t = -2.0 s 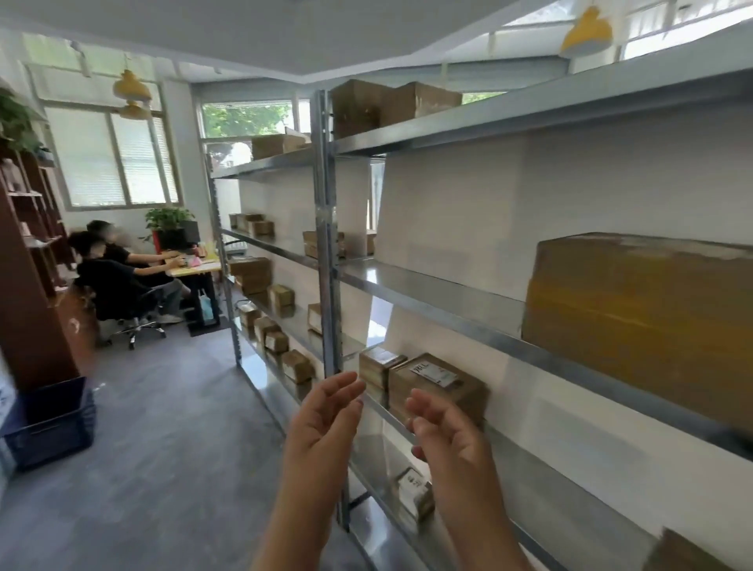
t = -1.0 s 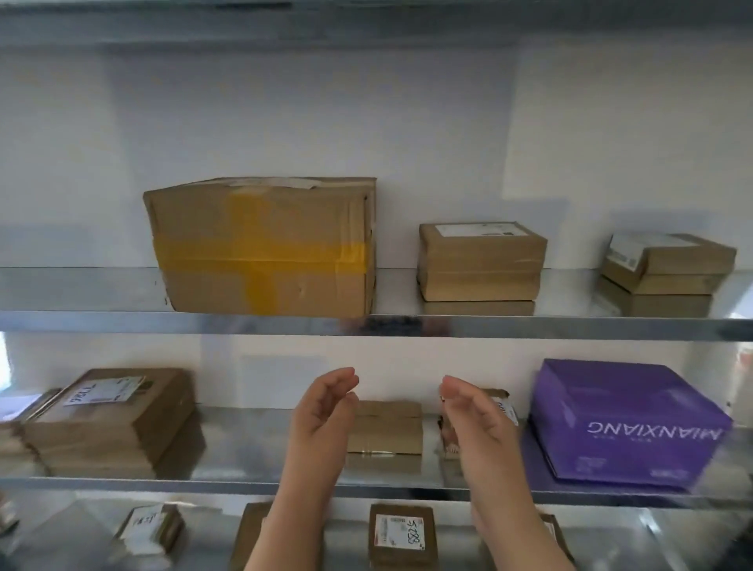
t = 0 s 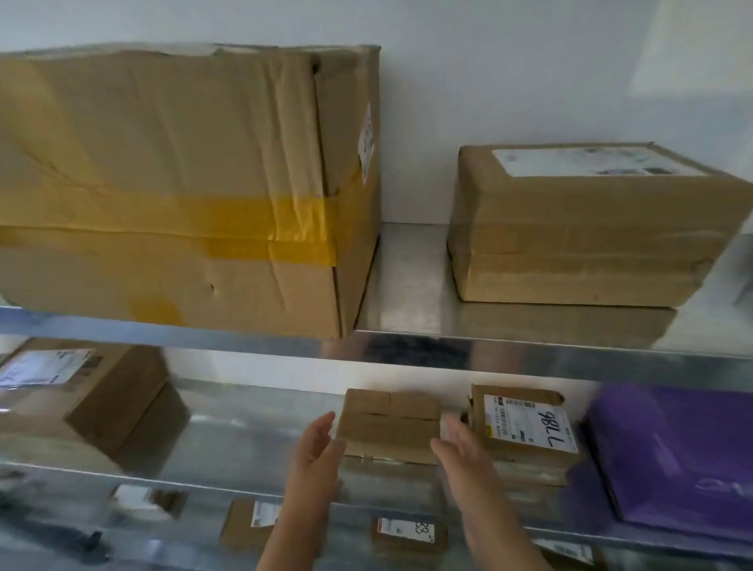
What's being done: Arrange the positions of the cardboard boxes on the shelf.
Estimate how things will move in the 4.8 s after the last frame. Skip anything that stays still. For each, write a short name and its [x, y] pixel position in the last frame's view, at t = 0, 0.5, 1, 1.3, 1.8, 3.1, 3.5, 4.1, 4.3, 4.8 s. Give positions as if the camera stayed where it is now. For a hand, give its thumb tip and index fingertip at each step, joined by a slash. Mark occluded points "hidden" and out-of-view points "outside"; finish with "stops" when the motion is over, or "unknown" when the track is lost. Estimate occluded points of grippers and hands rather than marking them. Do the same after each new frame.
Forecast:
flat brown cardboard box: [389, 425] [387, 426] [386, 428] [385, 430] [395, 427] [377, 435] [382, 433] [374, 432] stops
cardboard box labeled 7786: [524, 429] [524, 429] [524, 429] [524, 429] [524, 429] [524, 429] [524, 429] [524, 429] [522, 431] [535, 441]
left hand: [342, 440]/[343, 420] [352, 434]/[349, 423] [320, 401]/[331, 407] [312, 401]/[324, 415] [326, 424]/[335, 407] [346, 443]/[356, 434] [347, 427]/[335, 386] [483, 420]/[469, 392] [511, 443]/[517, 428] [507, 436]/[503, 425]
right hand: [430, 434]/[441, 409] [421, 434]/[420, 420] [439, 416]/[428, 415] [452, 407]/[441, 414] [446, 426]/[443, 409] [408, 428]/[400, 434] [402, 407]/[420, 400] [555, 418]/[560, 391] [566, 436]/[563, 414] [589, 446]/[592, 428]

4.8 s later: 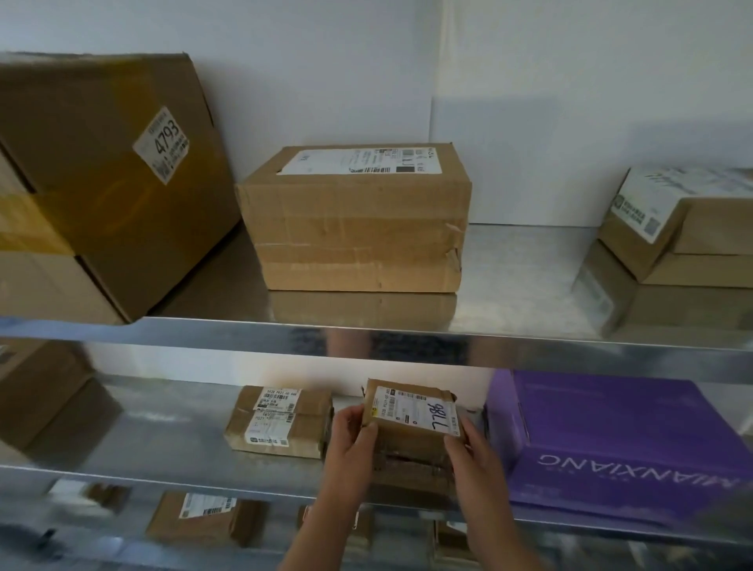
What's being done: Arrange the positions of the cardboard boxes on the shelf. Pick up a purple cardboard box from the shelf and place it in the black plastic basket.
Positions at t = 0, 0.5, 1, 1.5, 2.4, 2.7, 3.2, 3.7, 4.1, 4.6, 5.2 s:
cardboard box labeled 7786: [409, 424] [393, 412] [390, 415] [413, 419] stops
purple MIANXIANG cardboard box: [612, 445] [612, 445] [612, 445] [612, 445] [524, 427] [525, 427] [533, 447] [533, 440] [531, 440] [536, 452] [530, 464]
left hand: [372, 419]/[373, 409] [357, 418]/[354, 392] [367, 428]/[360, 394] [413, 379]/[410, 373] [544, 400]/[538, 381] [541, 409]/[536, 393] [539, 427]/[532, 404] [541, 433]/[533, 415] [580, 445]/[533, 407] [594, 485]/[532, 416] [542, 414]/[538, 391]
right hand: [444, 426]/[444, 409] [434, 417]/[431, 398] [422, 431]/[422, 407] [452, 382]/[461, 367] [743, 400]/[731, 377] [748, 415]/[738, 399] outside outside outside/[742, 443] outside/[752, 399] [734, 450]/[714, 470]

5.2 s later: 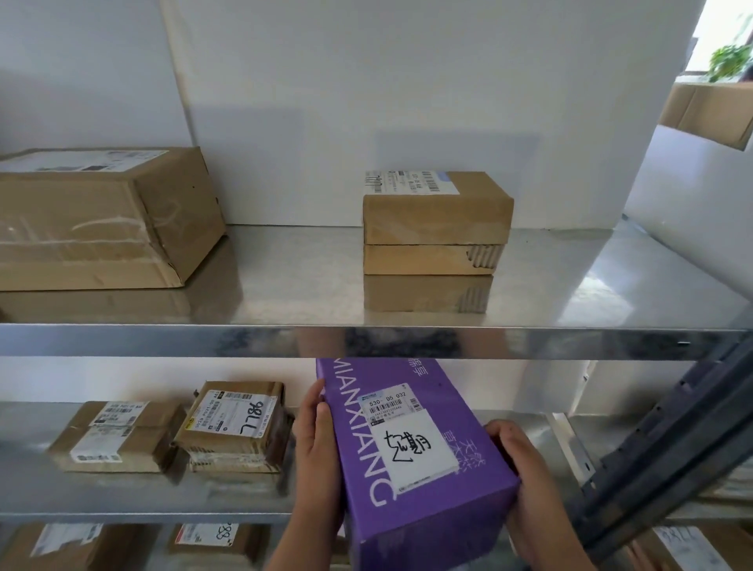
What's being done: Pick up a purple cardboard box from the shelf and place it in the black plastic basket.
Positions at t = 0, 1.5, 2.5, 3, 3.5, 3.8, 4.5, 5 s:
purple MIANXIANG cardboard box: [414, 461] outside hidden hidden hidden hidden hidden hidden
left hand: [330, 404]/[335, 383] outside unknown
right hand: [490, 425]/[478, 445] outside unknown

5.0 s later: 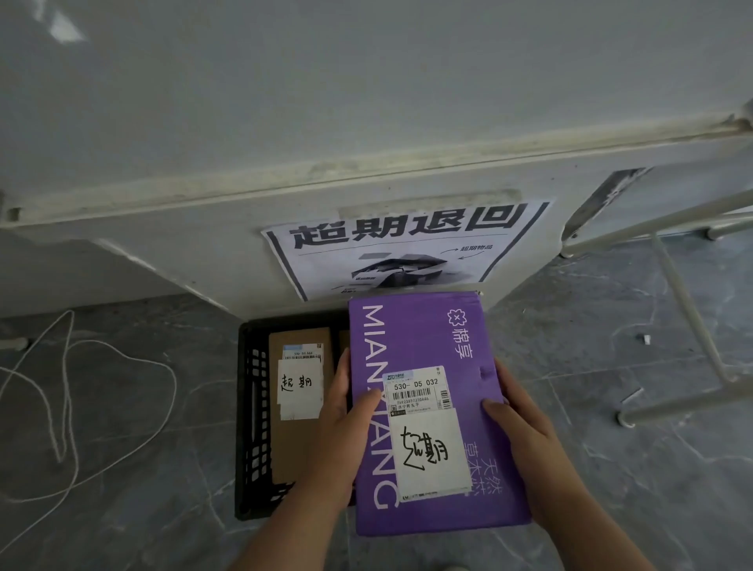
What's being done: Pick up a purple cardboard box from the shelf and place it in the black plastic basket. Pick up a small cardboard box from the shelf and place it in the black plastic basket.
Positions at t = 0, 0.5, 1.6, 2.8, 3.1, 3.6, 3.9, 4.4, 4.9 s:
purple MIANXIANG cardboard box: [433, 412] [386, 392] [362, 398] hidden hidden hidden hidden hidden hidden
left hand: [382, 385]/[363, 348] [349, 373]/[335, 344] [332, 382]/[308, 349] unknown
right hand: [484, 401]/[483, 359] [430, 376]/[432, 345] [412, 387]/[427, 349] unknown

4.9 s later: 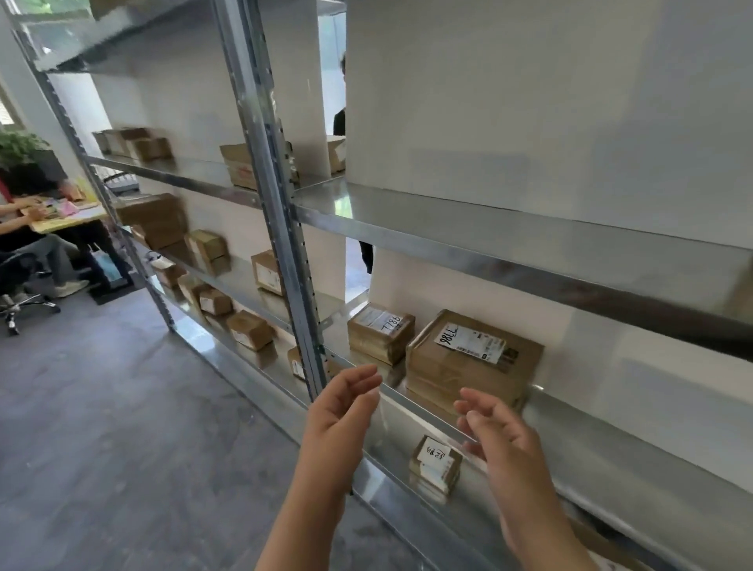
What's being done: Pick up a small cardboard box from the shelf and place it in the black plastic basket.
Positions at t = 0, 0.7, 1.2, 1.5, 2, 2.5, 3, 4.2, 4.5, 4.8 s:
small cardboard box with handwritten Chinese label: [437, 463] [437, 463] [437, 463] [437, 463] [434, 462] [440, 460] [443, 473] [420, 458] [382, 444] [319, 413]
left hand: [374, 393]/[382, 371] [380, 381]/[389, 368] [405, 427]/[411, 421] [416, 448]/[420, 439] [419, 463]/[411, 437] [412, 454]/[413, 440] [418, 467]/[424, 466] [402, 459]/[398, 436] [364, 443]/[359, 418] [297, 414]/[291, 388]
right hand: [469, 415]/[456, 397] [426, 410]/[417, 404] [443, 442]/[437, 440] [449, 464]/[446, 459] [435, 475]/[434, 463] [441, 472]/[453, 466] [456, 470]/[458, 469] [435, 461]/[444, 445] [394, 444]/[406, 426] [330, 407]/[342, 384]

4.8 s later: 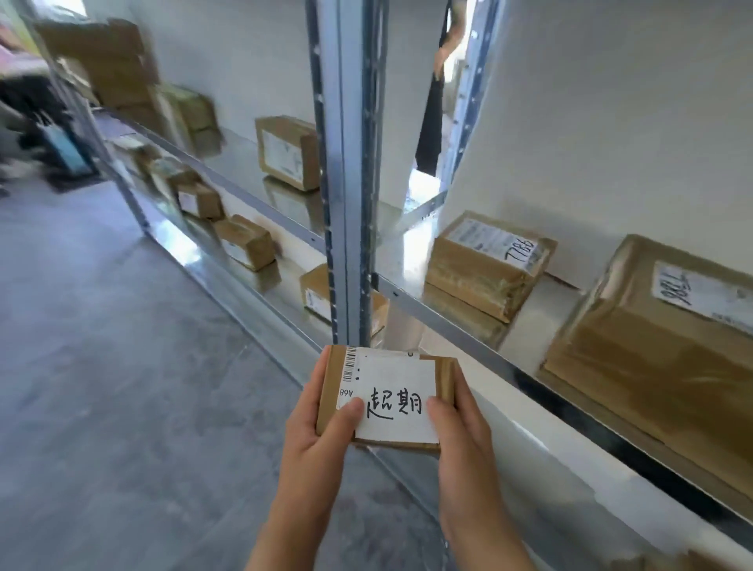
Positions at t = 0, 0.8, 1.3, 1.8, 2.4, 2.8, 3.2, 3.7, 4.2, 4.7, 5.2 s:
small cardboard box with handwritten Chinese label: [387, 397] outside hidden hidden hidden hidden hidden hidden outside outside outside
left hand: [359, 406]/[344, 352] outside unknown
right hand: [425, 398]/[441, 354] [64, 88]/[46, 3] unknown

